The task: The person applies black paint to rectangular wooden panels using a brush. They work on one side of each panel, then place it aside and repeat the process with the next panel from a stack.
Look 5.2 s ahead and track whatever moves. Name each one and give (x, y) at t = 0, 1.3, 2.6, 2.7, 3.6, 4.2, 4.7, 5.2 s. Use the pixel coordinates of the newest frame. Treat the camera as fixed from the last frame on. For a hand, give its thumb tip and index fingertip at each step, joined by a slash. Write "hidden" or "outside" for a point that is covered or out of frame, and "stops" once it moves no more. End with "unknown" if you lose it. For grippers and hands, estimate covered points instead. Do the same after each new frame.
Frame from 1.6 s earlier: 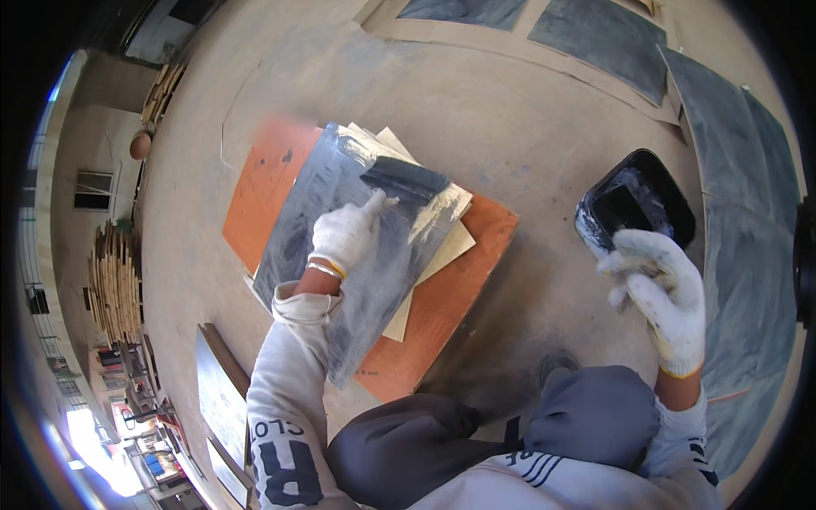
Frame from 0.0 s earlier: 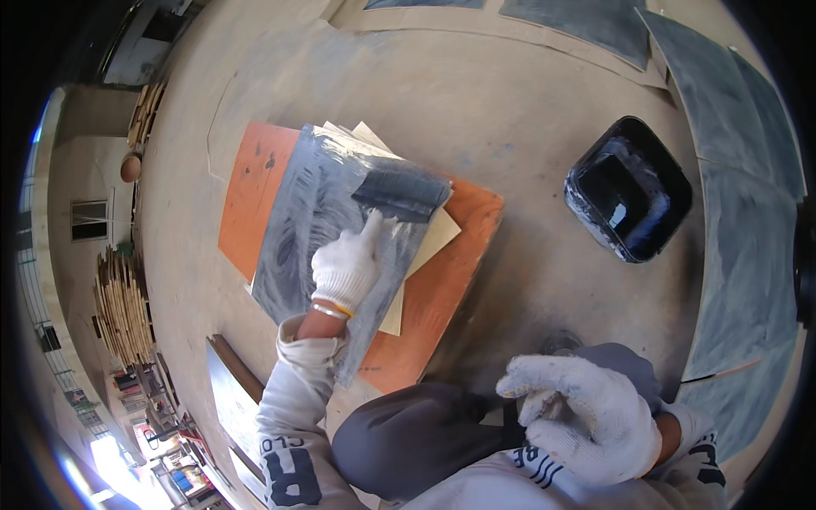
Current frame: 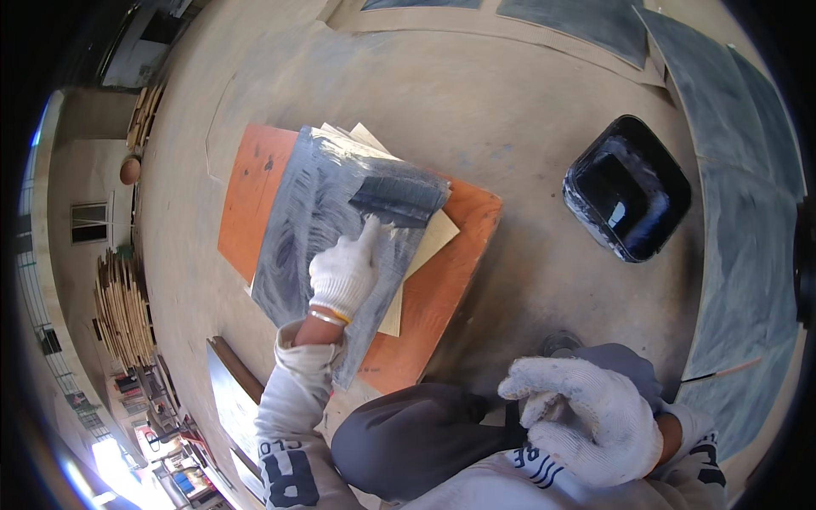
wide paint brush: (389, 207) (386, 195) (318, 153) (313, 149) (342, 168) (380, 205) (374, 217) (380, 241)
left hand: (369, 249)/(373, 222) (371, 234)/(373, 209) (297, 178)/(309, 160) (294, 176)/(302, 158) (323, 196)/(328, 181) (360, 239)/(367, 219) (360, 255)/(363, 230) (362, 276)/(364, 251)
right hand: (543, 429)/(520, 370) (543, 423)/(515, 365) (513, 392)/(485, 326) (505, 399)/(471, 335) (532, 421)/(504, 366) (546, 425)/(511, 373) (542, 420)/(511, 358) (543, 424)/(504, 365)

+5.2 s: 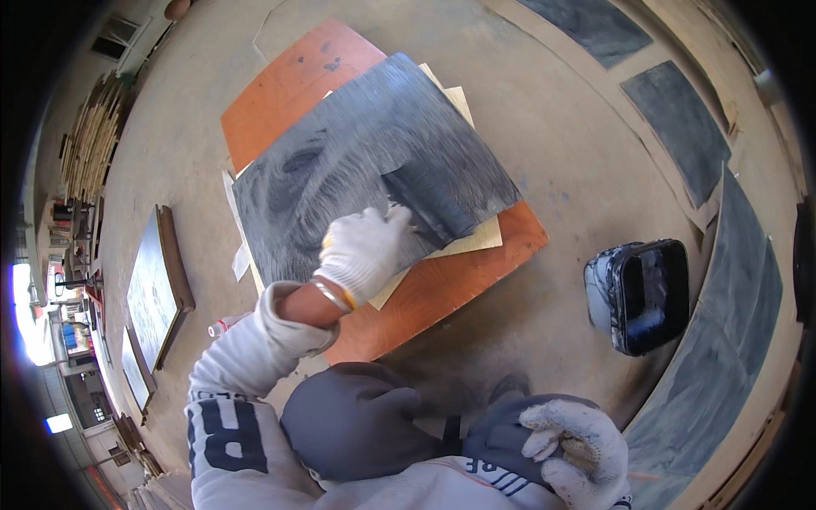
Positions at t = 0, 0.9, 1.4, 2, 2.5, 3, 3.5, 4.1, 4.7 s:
wide paint brush: (418, 209) (438, 139) (271, 175) (341, 253) (367, 237) (460, 175) (305, 233) (479, 66) (311, 78)
black painted wooden panel: (370, 172) (370, 172) (370, 172) (370, 172) (370, 172) (370, 172) (361, 194) (381, 188) (208, 262)
left hand: (380, 233)/(395, 209) (419, 161)/(423, 151) (257, 199)/(267, 182) (342, 282)/(337, 271) (397, 287)/(386, 235) (279, 340)/(274, 328) (283, 345)/(297, 327) (285, 342)/(299, 319) (165, 437)/(145, 428)
right hand: (548, 464)/(548, 403) (538, 456)/(536, 394) (549, 455)/(547, 393) (471, 329)/(462, 302) (387, 261)/(389, 240) (502, 188)/(492, 165) (351, 231)/(352, 223) (508, 119)/(508, 112) (330, 121)/(323, 118)

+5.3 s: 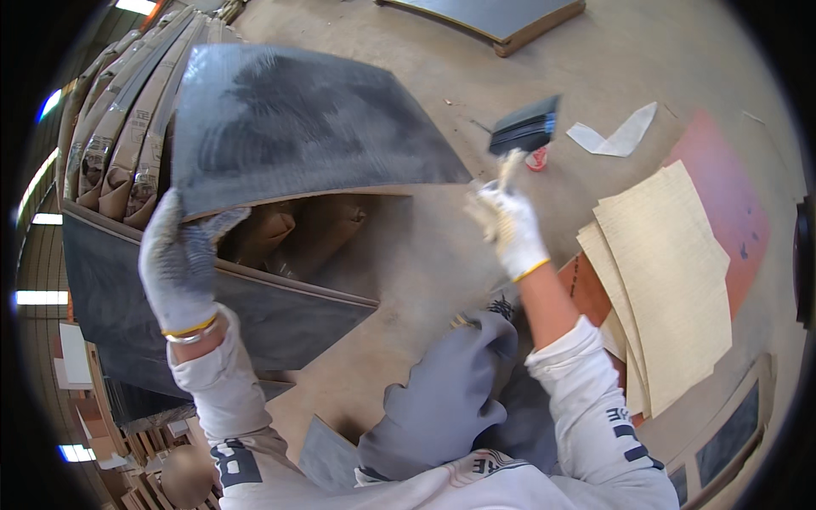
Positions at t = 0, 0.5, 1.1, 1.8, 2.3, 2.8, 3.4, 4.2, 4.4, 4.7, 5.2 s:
wide paint brush: (523, 134) (428, 150) (414, 155) (499, 183) (686, 273) (659, 475) outside (558, 497) (562, 494) (562, 495) (567, 486)
black painted wooden panel: (300, 127) (302, 141) (298, 154) (309, 169) (321, 158) stops
light wooden panel: (666, 280) (666, 280) (666, 280) (666, 280) (666, 280) (702, 365) (687, 367) (685, 353) (691, 342) (678, 360) (684, 367)
left hand: (171, 197)/(198, 178) (231, 171)/(252, 163) (241, 177)/(256, 174) (220, 210)/(198, 217) (576, 175)/(562, 149) (629, 192)/(615, 174) (621, 202)/(597, 174) (634, 183)/(612, 182) (631, 179)/(616, 167) (614, 221)/(608, 197) (610, 228)/(623, 201)
right hand: (483, 189)/(485, 187) (398, 192)/(405, 193) (390, 196)/(393, 198) (472, 244)/(474, 245) (637, 312)/(634, 308) (624, 464)/(624, 469) outside outside/(547, 507) (549, 507)/(553, 502) (552, 508)/(553, 507) (561, 499)/(563, 498)

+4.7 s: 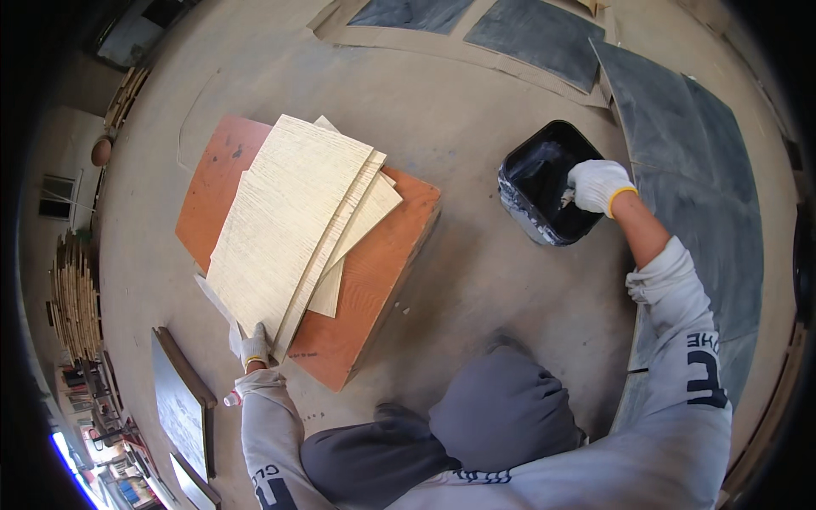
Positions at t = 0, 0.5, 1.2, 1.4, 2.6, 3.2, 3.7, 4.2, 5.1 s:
wide paint brush: (558, 194) (547, 190) (548, 195) (554, 205) (569, 170) (574, 164) (589, 165) (409, 103) (310, 170)
light wooden panel: (287, 219) (284, 216) (275, 229) (274, 227) (282, 235) (282, 242) (282, 243) (290, 239) (290, 239)
left hand: (260, 320)/(251, 326) (260, 328)/(239, 323) (259, 326)/(245, 338) (257, 329)/(257, 350) (292, 349)/(268, 348) (289, 350)/(268, 348) (274, 339)/(260, 340) (272, 314)/(250, 311) (290, 303)/(266, 289)
right hand: (581, 195)/(582, 190) (567, 187)/(567, 181) (583, 199)/(578, 192) (583, 204)/(577, 195) (596, 200)/(584, 190) (607, 192)/(593, 189) (620, 187)/(609, 190) (446, 145)/(444, 121) (328, 177)/(325, 166)

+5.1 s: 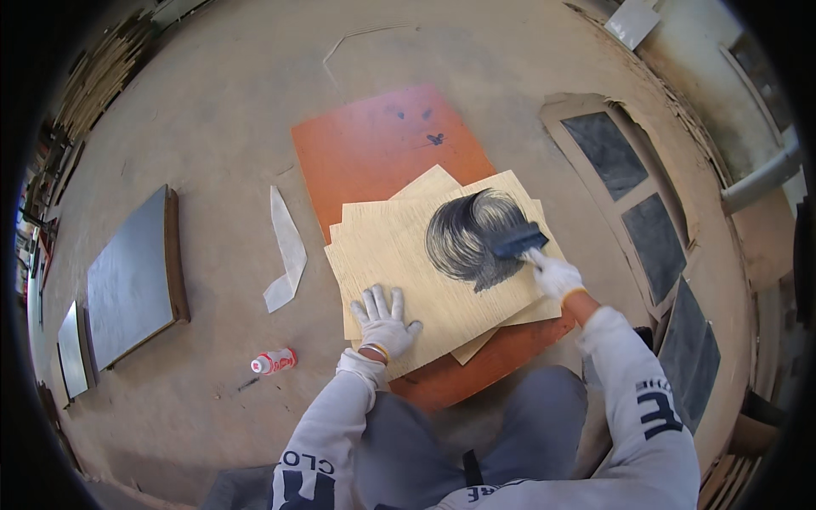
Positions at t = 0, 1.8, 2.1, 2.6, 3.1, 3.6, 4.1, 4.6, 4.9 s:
wide paint brush: (520, 245) (498, 281) (473, 324) (532, 289) (510, 279) (535, 296) (510, 211) (489, 197) (496, 188)
left hand: (419, 324)/(393, 290) (332, 283)/(338, 282) (333, 285)/(333, 280) (334, 280)/(342, 279) (342, 289)/(342, 287) (325, 289)/(315, 282) (335, 290)/(320, 283) (330, 295)/(317, 289) (338, 292)/(325, 285)
right hand: (534, 266)/(531, 252) (515, 312)/(500, 298) (508, 344)/(493, 325) (545, 321)/(538, 302) (530, 314)/(520, 300) (549, 326)/(546, 308) (527, 234)/(518, 227) (510, 218)/(499, 208) (506, 209)/(500, 201)

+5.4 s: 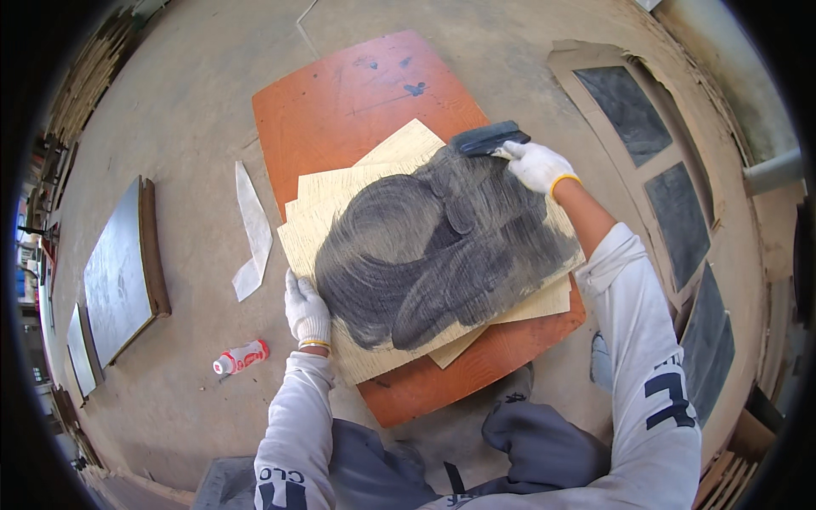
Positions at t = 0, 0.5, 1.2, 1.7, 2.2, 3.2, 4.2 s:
wide paint brush: (491, 142) (500, 140) (346, 217) (344, 206) (335, 256) (339, 234) (343, 282)
light wooden panel: (427, 249) (437, 252) (426, 254) (406, 258) stops
left hand: (301, 278)/(289, 268) (309, 273)/(296, 264) (300, 286)/(290, 277) (466, 427)/(468, 412) (483, 422)/(483, 408) (480, 401)/(477, 394) (488, 413)/(485, 402)
right hand: (514, 164)/(507, 147) (506, 160)/(498, 150) (370, 232)/(368, 223) (356, 230)/(359, 215) (378, 232)/(351, 239) (377, 226)/(360, 223) (386, 285)/(372, 287)

